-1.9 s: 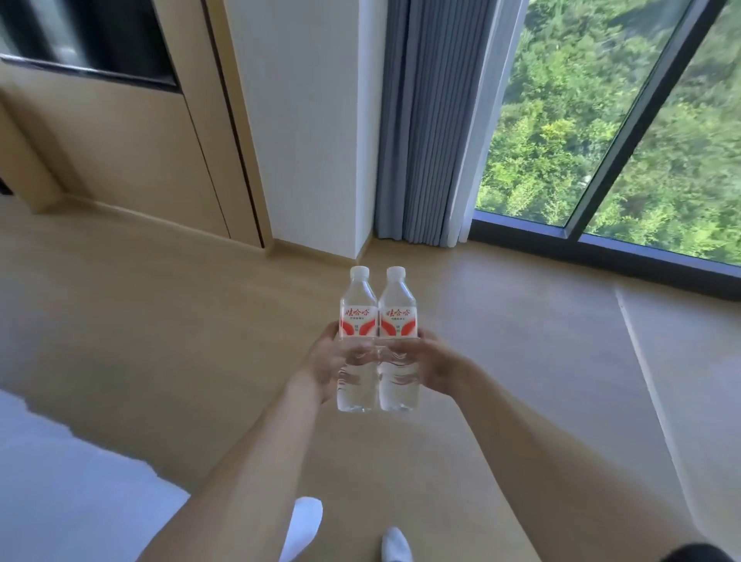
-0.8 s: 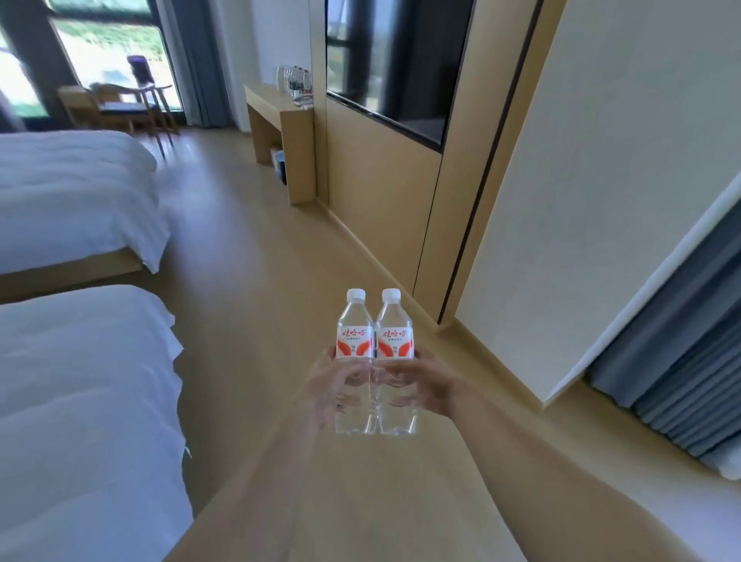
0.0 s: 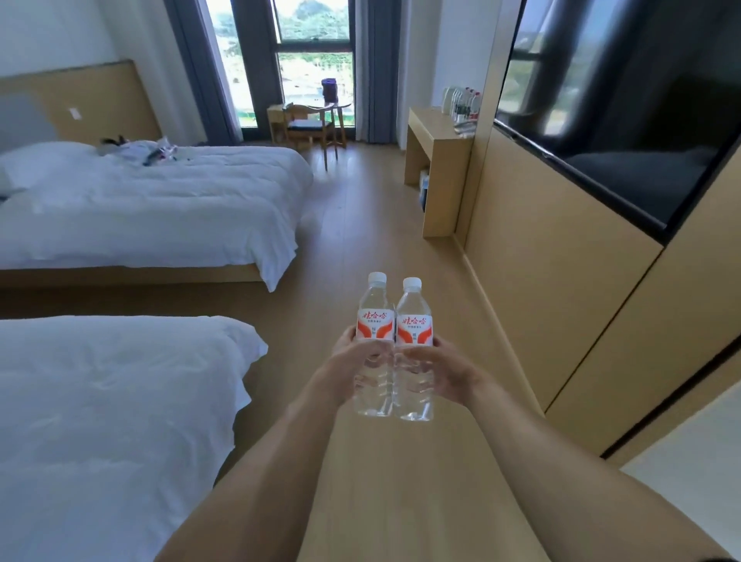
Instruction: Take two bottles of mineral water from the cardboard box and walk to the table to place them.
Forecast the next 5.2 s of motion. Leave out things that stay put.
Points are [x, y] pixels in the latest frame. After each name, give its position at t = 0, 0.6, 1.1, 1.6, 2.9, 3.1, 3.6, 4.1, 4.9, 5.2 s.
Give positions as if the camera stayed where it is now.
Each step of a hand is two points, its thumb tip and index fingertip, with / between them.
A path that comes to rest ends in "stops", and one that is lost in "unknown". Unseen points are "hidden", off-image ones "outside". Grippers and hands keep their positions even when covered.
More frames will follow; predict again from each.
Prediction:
white-capped Wahaha water bottle: [375, 345] [382, 246] [382, 191] [373, 162] [366, 125] [366, 122] [372, 114] [390, 108] [425, 100] [436, 100]
white-capped Wahaha water bottle: [415, 350] [407, 242] [401, 190] [389, 157] [376, 122] [376, 118] [381, 113] [397, 106] [429, 102] [441, 103]
left hand: [397, 351]/[383, 333] [394, 237]/[384, 235] [390, 182]/[385, 184] [381, 154]/[374, 155] [369, 121]/[368, 121] [370, 116]/[368, 119] [376, 107]/[374, 110] [391, 105]/[393, 105] [425, 96]/[429, 100] [436, 97]/[441, 98]
right hand: [399, 358]/[396, 340] [397, 244]/[394, 242] [393, 189]/[392, 191] [384, 155]/[382, 158] [371, 120]/[373, 122] [371, 117]/[372, 119] [377, 111]/[378, 113] [393, 105]/[395, 107] [424, 98]/[432, 104] [437, 100]/[443, 105]

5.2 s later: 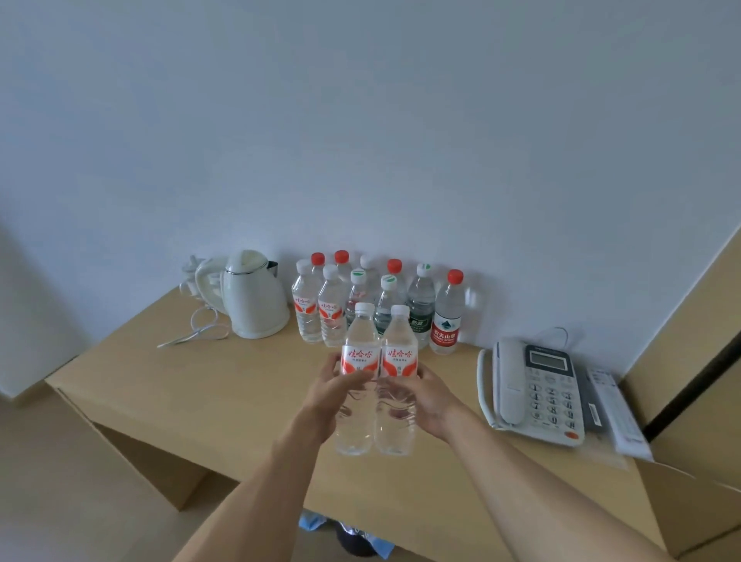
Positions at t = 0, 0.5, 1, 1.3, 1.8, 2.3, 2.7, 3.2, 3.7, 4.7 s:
white-capped Wahaha water bottle: [359, 379] [391, 347] [397, 339] [401, 336] [397, 330] [405, 324] [410, 309] stops
white-capped Wahaha water bottle: [397, 380] [426, 349] [428, 347] [432, 345] [429, 338] [431, 337] [432, 335] [434, 331] [434, 308] [433, 309]
left hand: [376, 380]/[360, 355] [404, 373]/[397, 339] [410, 368]/[401, 336] [413, 367]/[406, 332] [412, 335]/[413, 296] [417, 323]/[422, 298] [421, 303]/[427, 281] [423, 296]/[423, 279] stops
right hand: [378, 383]/[386, 371] [413, 380]/[429, 349] [422, 380]/[441, 351] [427, 378]/[446, 349] [432, 359]/[448, 328] [431, 357]/[449, 326] [432, 357]/[453, 329] [440, 352]/[458, 327] [442, 327]/[460, 310] [441, 317]/[459, 303]

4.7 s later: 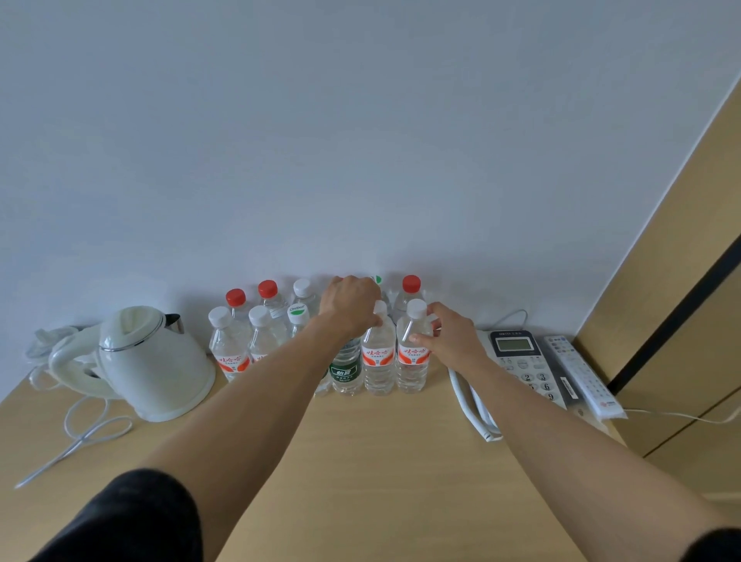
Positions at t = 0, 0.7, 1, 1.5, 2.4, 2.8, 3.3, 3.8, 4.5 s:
left hand: [381, 316]/[375, 293] [489, 267]/[479, 250] [637, 353]/[630, 338] outside unknown
right hand: [409, 337]/[423, 314] [527, 297]/[542, 283] [682, 393]/[707, 376] outside unknown

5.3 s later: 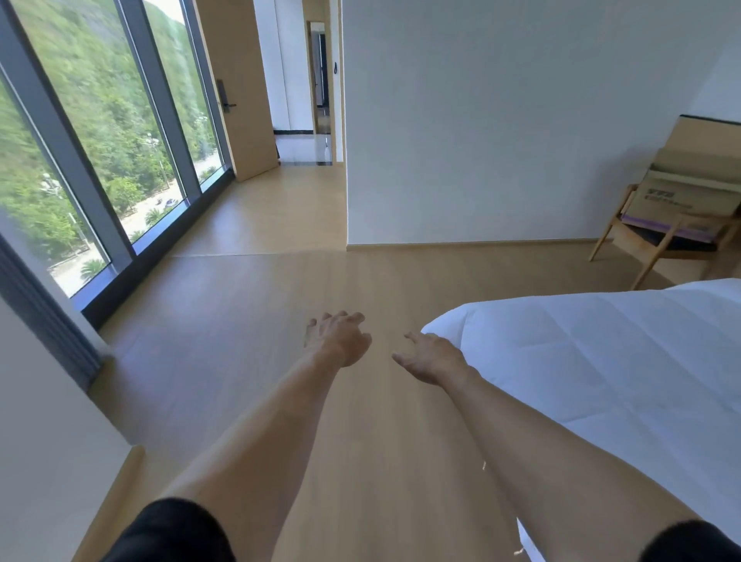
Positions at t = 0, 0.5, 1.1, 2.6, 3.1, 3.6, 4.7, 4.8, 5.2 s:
left hand: [367, 331]/[362, 316] [370, 264]/[367, 258] [384, 216]/[385, 213] [498, 166]/[503, 166] [562, 173]/[567, 175] [621, 173]/[624, 176] [723, 172]/[724, 174] [727, 170]/[729, 171] [733, 163]/[732, 163]
right hand: [394, 351]/[406, 331] [390, 276]/[400, 268] [399, 221]/[407, 219] [507, 173]/[518, 175] [569, 179]/[580, 183] [629, 181]/[642, 184] [730, 174]/outside [736, 172]/outside outside

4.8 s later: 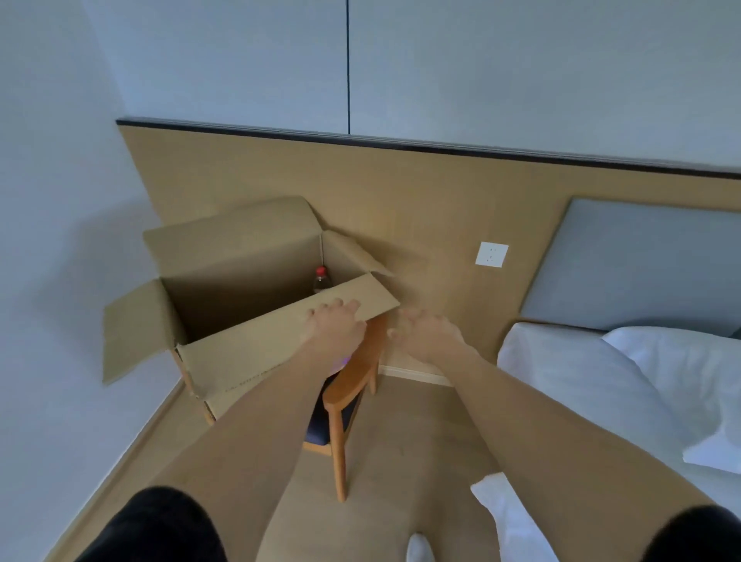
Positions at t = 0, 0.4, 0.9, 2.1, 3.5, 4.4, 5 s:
tall red-capped Nongfu Spring bottle: [323, 282] [323, 282] [323, 282] hidden [280, 301] [268, 308] [268, 316]
small red-capped water bottle: hidden hidden [335, 299] [335, 299] hidden [323, 307] hidden
left hand: [360, 319]/[356, 307] [333, 265]/[324, 257] [298, 258]/[288, 254] [255, 279]/[240, 279] [246, 290]/[231, 289] [259, 311]/[240, 304] [277, 325]/[257, 318]
right hand: [390, 328]/[401, 310] [371, 267]/[373, 256] [337, 245]/[336, 239] [305, 276]/[297, 270] [279, 293]/[275, 297] [309, 305]/[301, 306] [330, 313]/[327, 316]

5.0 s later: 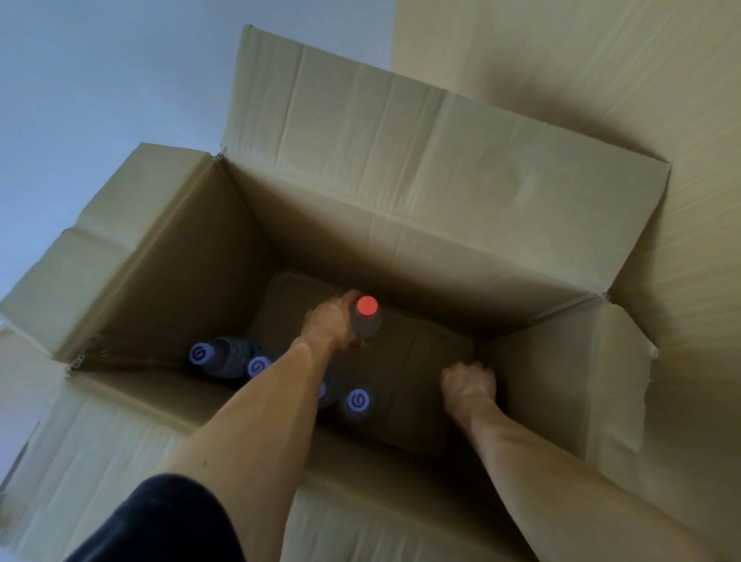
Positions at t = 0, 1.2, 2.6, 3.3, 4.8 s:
tall red-capped Nongfu Spring bottle: [364, 320] [316, 268] outside hidden hidden
small red-capped water bottle: hidden [444, 324] outside hidden hidden
left hand: [363, 342]/[357, 297] [360, 232]/[342, 192] outside unknown
right hand: [455, 393]/[453, 381] [442, 295]/[459, 267] outside unknown

